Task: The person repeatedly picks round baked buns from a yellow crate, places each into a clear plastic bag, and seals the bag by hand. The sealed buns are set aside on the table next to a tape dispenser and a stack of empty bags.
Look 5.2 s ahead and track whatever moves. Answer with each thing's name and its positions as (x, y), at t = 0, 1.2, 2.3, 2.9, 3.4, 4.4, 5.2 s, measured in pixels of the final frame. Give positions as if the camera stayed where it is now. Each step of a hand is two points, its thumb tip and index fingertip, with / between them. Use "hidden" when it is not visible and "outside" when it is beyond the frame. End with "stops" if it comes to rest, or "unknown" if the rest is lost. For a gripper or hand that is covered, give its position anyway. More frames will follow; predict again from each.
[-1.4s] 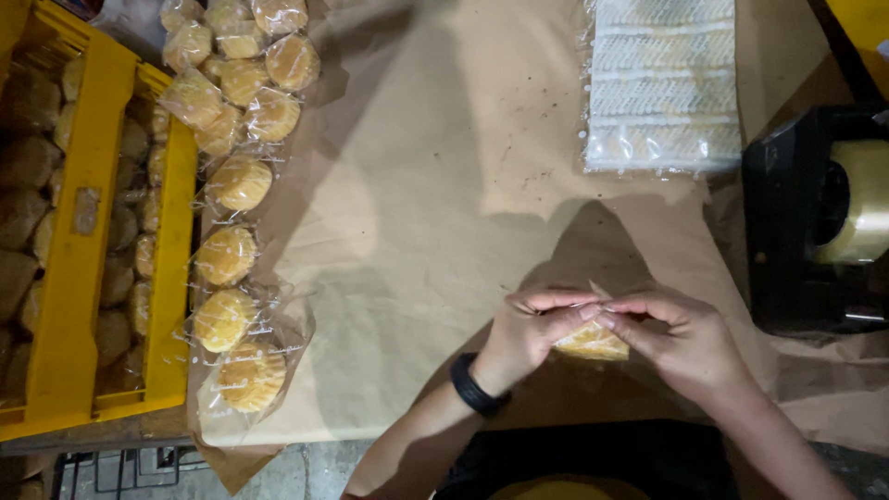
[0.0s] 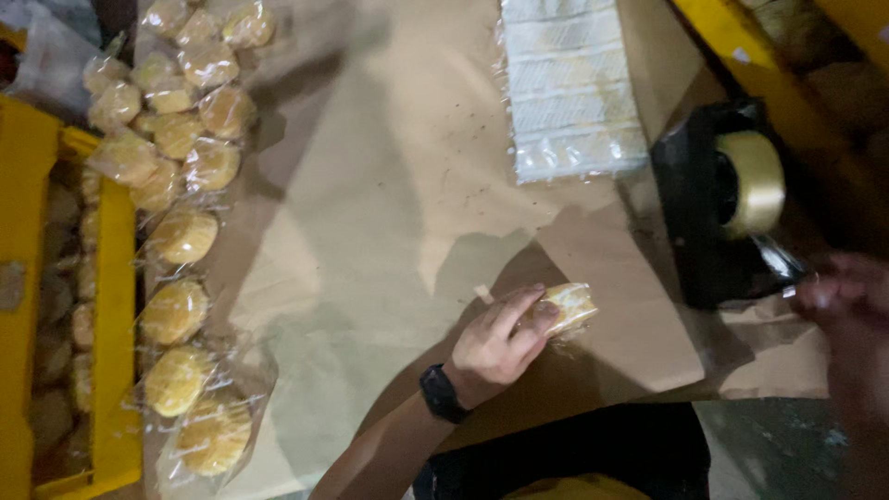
round bun in clear plastic bag: (563, 310) (564, 315) (548, 290) (559, 284) (561, 282) (555, 280) (566, 285)
left hand: (542, 332)/(550, 309) (546, 344)/(560, 297) (538, 319)/(536, 272) (544, 308)/(522, 261) (534, 306)/(539, 278) (549, 270)/(557, 255) (540, 314)/(554, 303)
right hand: (799, 286)/(784, 293) (582, 330)/(607, 291) (577, 319)/(577, 279) (584, 315)/(598, 265) (575, 312)/(591, 267) (579, 276)/(580, 246) (763, 258)/(766, 250)

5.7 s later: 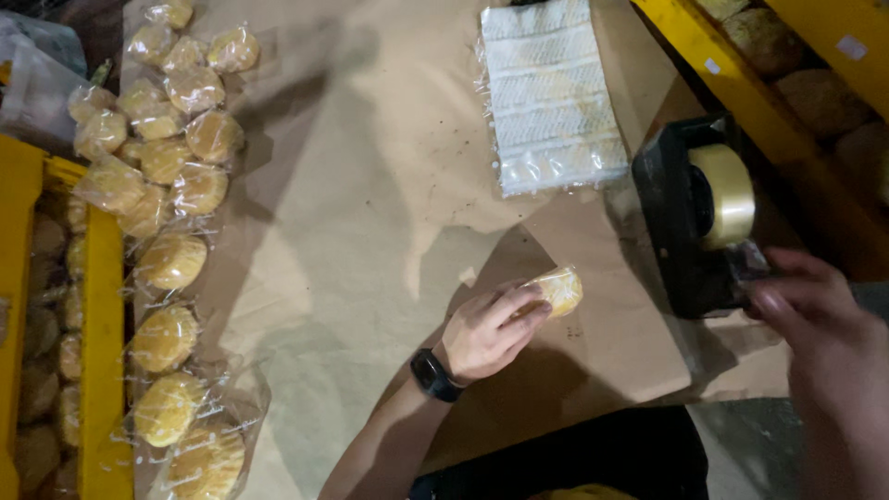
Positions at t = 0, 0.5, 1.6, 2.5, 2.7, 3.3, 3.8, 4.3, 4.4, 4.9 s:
round bun in clear plastic bag: (554, 293) (561, 291) (274, 161) (158, 134) stops
round bun in clear plastic bag: (172, 260) (172, 260) (172, 260) (283, 267) (401, 274) (471, 300) (479, 298) stops
left hand: (529, 321)/(545, 307) (537, 332)/(555, 315) (259, 169)/(217, 163) (291, 251)/(266, 239) (427, 292)/(399, 258) (474, 320)/(444, 284) (472, 336)/(467, 296) (488, 329)/(492, 297) (492, 329)/(494, 301) (495, 329)/(487, 308)
right hand: (770, 294)/(764, 294) (582, 320)/(579, 334) (598, 294)/(606, 277) (577, 278)/(582, 251) (586, 280)/(591, 257) (528, 308)/(519, 282) (520, 318)/(512, 265) (760, 269)/(778, 272) (764, 265)/(773, 275) (797, 321)/(788, 318)

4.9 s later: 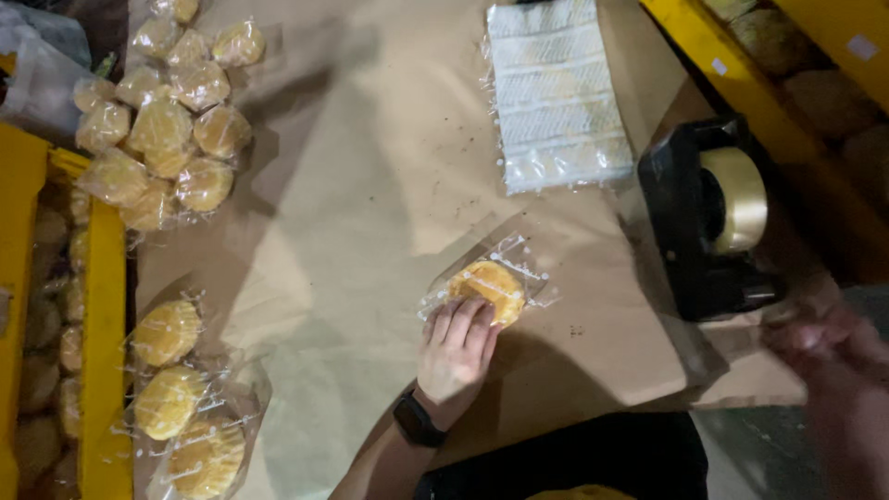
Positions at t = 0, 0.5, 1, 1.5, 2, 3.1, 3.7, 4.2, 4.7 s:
round bun in clear plastic bag: (488, 292) (483, 288) (484, 291) (511, 276) (539, 294) (527, 304) stops
left hand: (497, 326)/(490, 305) (500, 329)/(491, 310) (505, 337)/(492, 292) (487, 285)/(475, 258) (511, 327)/(505, 294) (522, 293)/(525, 278) (520, 287)/(527, 274) (519, 302)/(528, 278) (507, 333)/(507, 306)
right hand: (800, 322)/(791, 319) (525, 310)/(526, 297) (527, 317)/(542, 267) (530, 311)/(533, 288) (559, 323)/(567, 284) (552, 288)/(545, 274) (549, 292)/(541, 289) (556, 298)/(543, 281) (676, 291)/(676, 258)

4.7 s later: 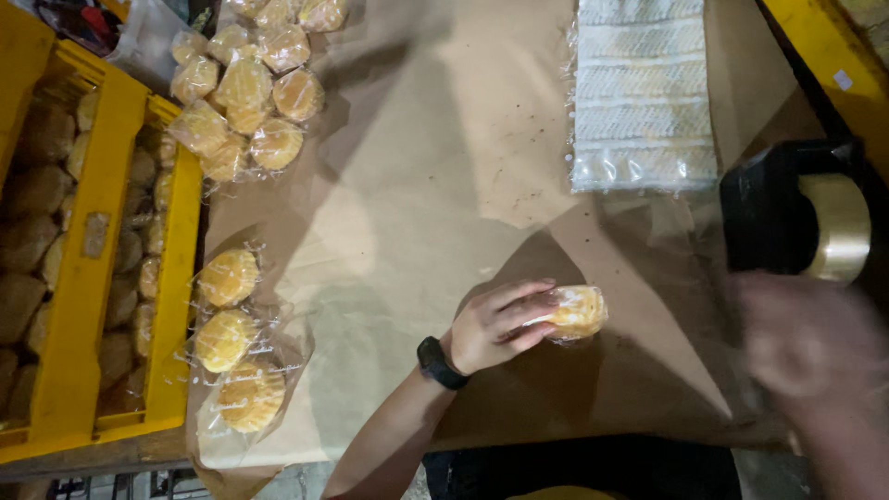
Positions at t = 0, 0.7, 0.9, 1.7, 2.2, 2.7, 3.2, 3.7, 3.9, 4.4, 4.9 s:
round bun in clear plastic bag: (571, 311) (589, 310) (596, 311) (587, 308) (614, 314) (621, 308) (599, 298) (609, 292) (596, 276) (603, 285) (619, 275)
left hand: (550, 333)/(554, 307) (566, 335)/(575, 313) (574, 335)/(586, 319) (572, 338)/(583, 285) (523, 329)/(516, 318) (597, 328)/(578, 280) (581, 321)/(554, 269) (589, 320)/(559, 262) (574, 302)/(558, 264) (580, 309)/(580, 276) (601, 299)/(600, 275)
right hand: (740, 320)/(746, 285) (869, 369)/(842, 386) (742, 385)/(726, 384) (596, 333)/(628, 288) (654, 355)/(667, 347) (651, 341)/(672, 294) (617, 323)/(641, 280) (619, 306)/(630, 271) (622, 311)/(643, 284) (623, 315)/(639, 285) (635, 304)/(651, 279)

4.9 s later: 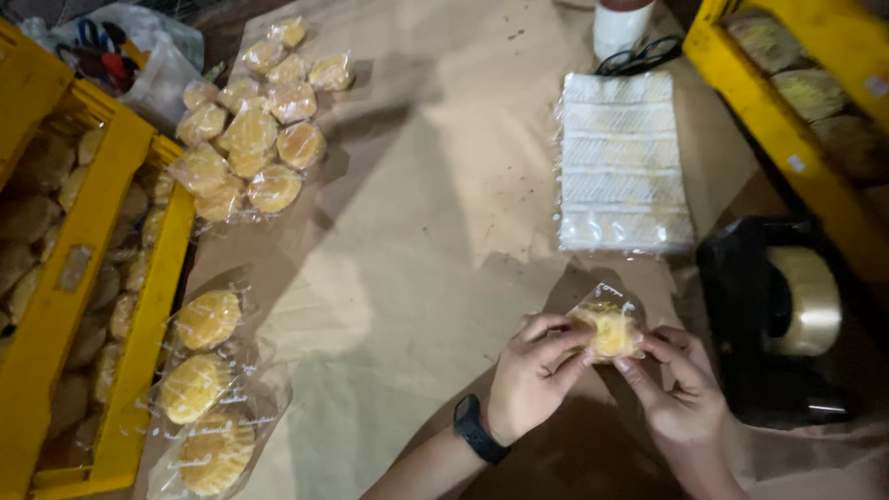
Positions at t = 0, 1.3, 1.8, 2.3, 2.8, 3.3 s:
round bun in clear plastic bag: (607, 332) (601, 326) (613, 335) (599, 327) (604, 331) (609, 350)
left hand: (590, 356)/(589, 331) (571, 331)/(564, 300) (592, 364)/(597, 332) (598, 364)/(601, 351) (602, 323)/(602, 296) (596, 332)/(609, 316)
right hand: (623, 363)/(638, 338) (621, 363)/(644, 325) (625, 373)/(642, 335) (618, 365)/(625, 347) (628, 331)/(642, 307) (636, 335)/(634, 327)

